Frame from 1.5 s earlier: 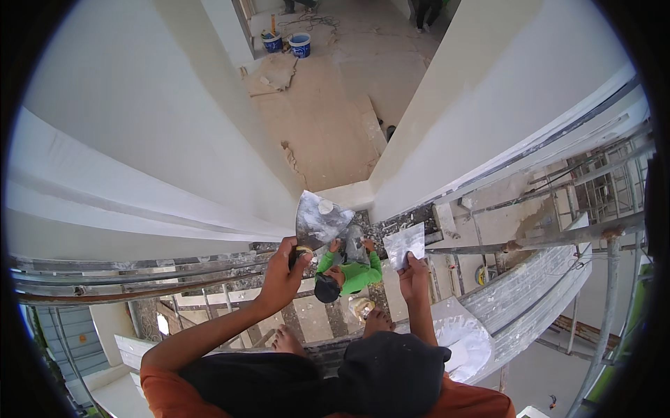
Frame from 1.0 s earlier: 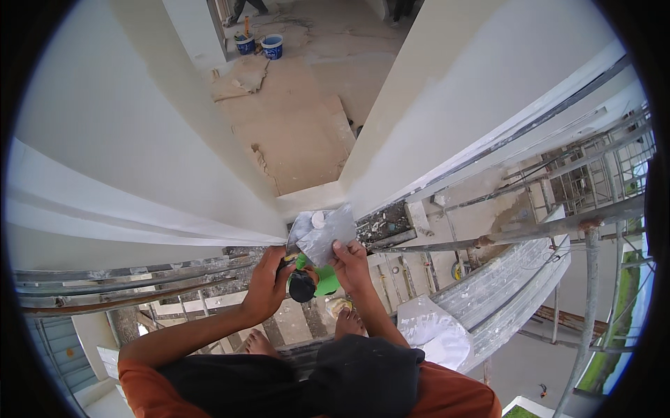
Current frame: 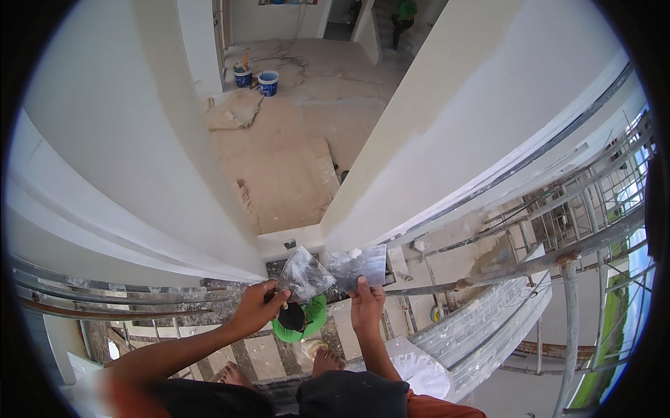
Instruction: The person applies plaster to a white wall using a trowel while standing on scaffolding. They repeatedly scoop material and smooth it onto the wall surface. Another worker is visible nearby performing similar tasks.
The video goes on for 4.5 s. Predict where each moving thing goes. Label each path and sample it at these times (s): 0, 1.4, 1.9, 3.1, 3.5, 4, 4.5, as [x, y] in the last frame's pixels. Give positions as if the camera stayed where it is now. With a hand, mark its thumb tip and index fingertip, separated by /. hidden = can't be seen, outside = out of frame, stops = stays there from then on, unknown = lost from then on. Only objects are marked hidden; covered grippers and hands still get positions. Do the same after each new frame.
wide putty knife with black and yellow handle: [299, 278] [303, 279] [308, 308] [300, 270] [274, 278] [237, 321] [234, 329]
flat rectangular metal scraper: [358, 268] [341, 301] hidden hidden hidden [292, 349] [285, 355]
left hand: [288, 293]/[281, 302] [291, 295]/[282, 297] [295, 319]/[286, 318] [293, 286]/[291, 296] [274, 296]/[268, 299] [227, 328]/[222, 329] [220, 329]/[216, 326]
right hand: [363, 280]/[363, 274] [341, 312]/[336, 299] [291, 365]/[303, 357] [290, 360]/[298, 353] [289, 364]/[297, 358] [296, 362]/[297, 356] [294, 358]/[297, 355]

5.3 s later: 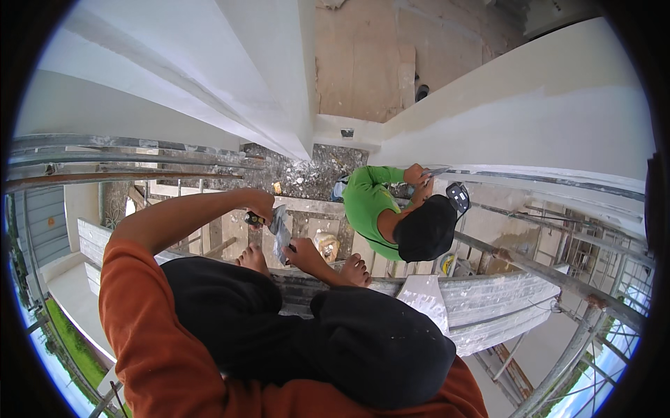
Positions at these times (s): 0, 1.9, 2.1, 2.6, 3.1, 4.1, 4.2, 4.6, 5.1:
wide putty knife with black and yellow handle: [273, 218] [281, 209] [285, 207] [289, 209] [287, 204] [287, 213] [292, 213] [287, 211] [295, 207]
flat rectangular metal scraper: [283, 241] [288, 230] [289, 225] [298, 211] [294, 219] [294, 214] [301, 211] [293, 213] [291, 218]
left hand: [267, 225]/[260, 223] [274, 216]/[267, 211] [279, 217]/[270, 210] [282, 223]/[273, 218] [278, 218]/[272, 214] [284, 228]/[278, 228] [287, 228]/[283, 228] [285, 225]/[277, 224] [287, 221]/[283, 218]
right hand: [284, 248]/[289, 253] [288, 240]/[291, 232] [290, 242]/[291, 227] [292, 234]/[296, 222] [292, 235]/[294, 222] [291, 237]/[295, 231] [296, 231]/[300, 227] [292, 237]/[296, 233] [294, 237]/[299, 233]

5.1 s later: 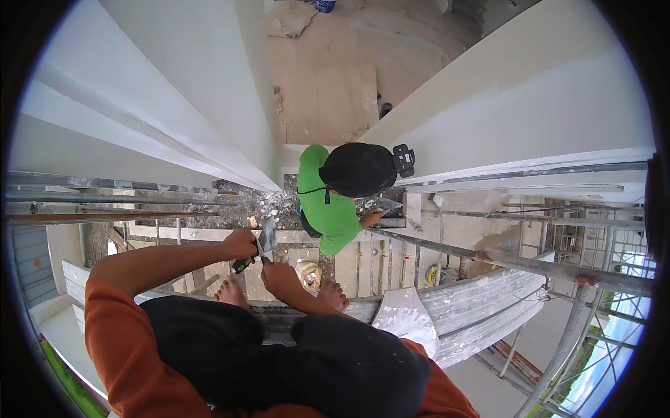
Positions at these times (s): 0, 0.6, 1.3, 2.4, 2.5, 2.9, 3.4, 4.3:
wide putty knife with black and yellow handle: [264, 239] [268, 244] [278, 243] [261, 231] [261, 230] [270, 231] [266, 224] [274, 221]
flat rectangular metal scraper: [262, 251] [273, 250] [285, 241] [297, 251] [298, 249] [306, 240] [289, 235] [302, 219]
left hand: [258, 254]/[254, 251] [267, 258]/[260, 256] [273, 257]/[267, 254] [248, 240]/[248, 235] [248, 240]/[248, 234] [260, 236]/[255, 243] [255, 228]/[249, 243] [272, 228]/[260, 247]
right hand: [267, 269]/[271, 265] [276, 271]/[280, 265] [284, 257]/[288, 251] [307, 254]/[305, 259] [306, 253]/[305, 257] [311, 247]/[309, 246] [297, 244]/[293, 242] [301, 231]/[296, 230]

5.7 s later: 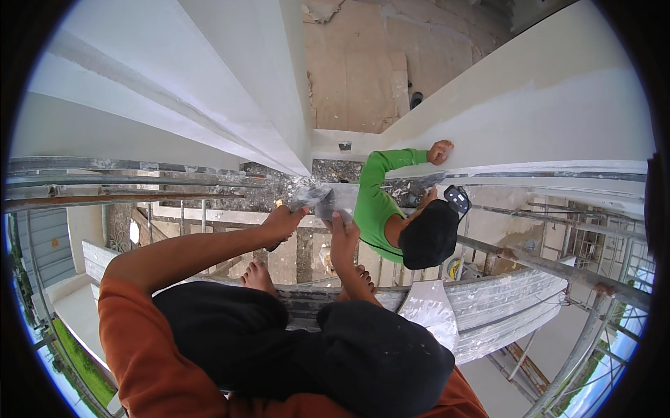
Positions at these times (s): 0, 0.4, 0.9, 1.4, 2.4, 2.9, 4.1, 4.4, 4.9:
wide putty knife with black and yellow handle: [307, 201] [315, 206] [316, 204] [314, 207] [317, 205] [314, 207] [321, 206] [320, 207] [315, 205]
right hand: [338, 214]/[334, 211] [338, 212]/[338, 207] [342, 213]/[347, 204] [335, 219]/[334, 216] [348, 217]/[350, 208] [347, 220]/[348, 213] [345, 217]/[344, 210] [346, 216]/[345, 210] [342, 215]/[339, 217]

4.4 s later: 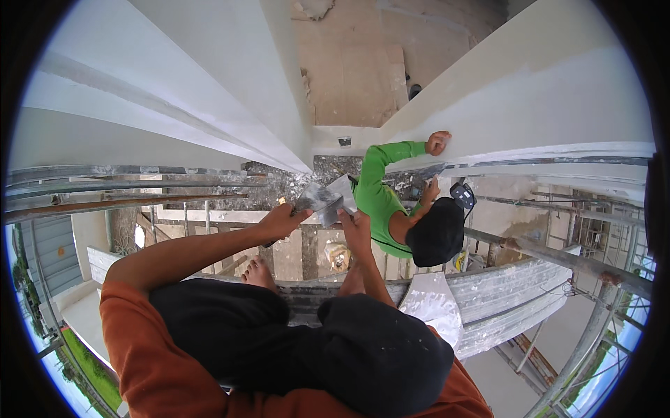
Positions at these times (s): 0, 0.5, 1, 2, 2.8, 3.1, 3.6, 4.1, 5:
left hand: [314, 211]/[294, 224] [310, 211]/[291, 223] [314, 211]/[296, 224] [320, 208]/[312, 230] [325, 205]/[316, 226] [325, 206]/[315, 228] stops

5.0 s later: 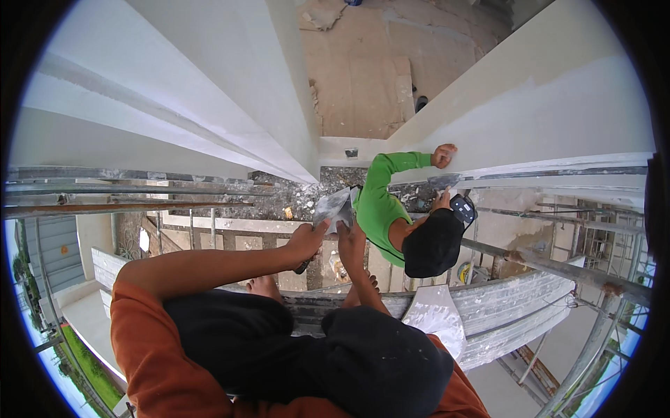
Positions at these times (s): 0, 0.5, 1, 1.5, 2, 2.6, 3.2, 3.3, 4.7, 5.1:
wide putty knife with black and yellow handle: [330, 210] [333, 225] [331, 220] [325, 212] [334, 221] [337, 212] [335, 217] [340, 219] [295, 263] [238, 215]
flat rectangular metal scraper: [344, 209] [346, 201] [354, 200] [359, 202] [359, 200] [356, 202] [355, 201] [358, 200] hidden hidden
left hand: [328, 218]/[319, 243] [332, 234]/[318, 257] [329, 226]/[318, 249] [326, 218]/[315, 241] [332, 226]/[318, 249] [340, 224]/[326, 243] [335, 224]/[324, 242] [340, 230]/[327, 247] [298, 270]/[285, 252] [230, 227]/[223, 218]
right hand: [341, 223]/[340, 218] [349, 218]/[349, 213] [355, 216]/[364, 204] [364, 215]/[367, 206] [365, 216]/[359, 215] [359, 218]/[356, 213] [361, 217]/[356, 213] [364, 216]/[357, 217] [355, 210]/[357, 200] [330, 227]/[327, 219]

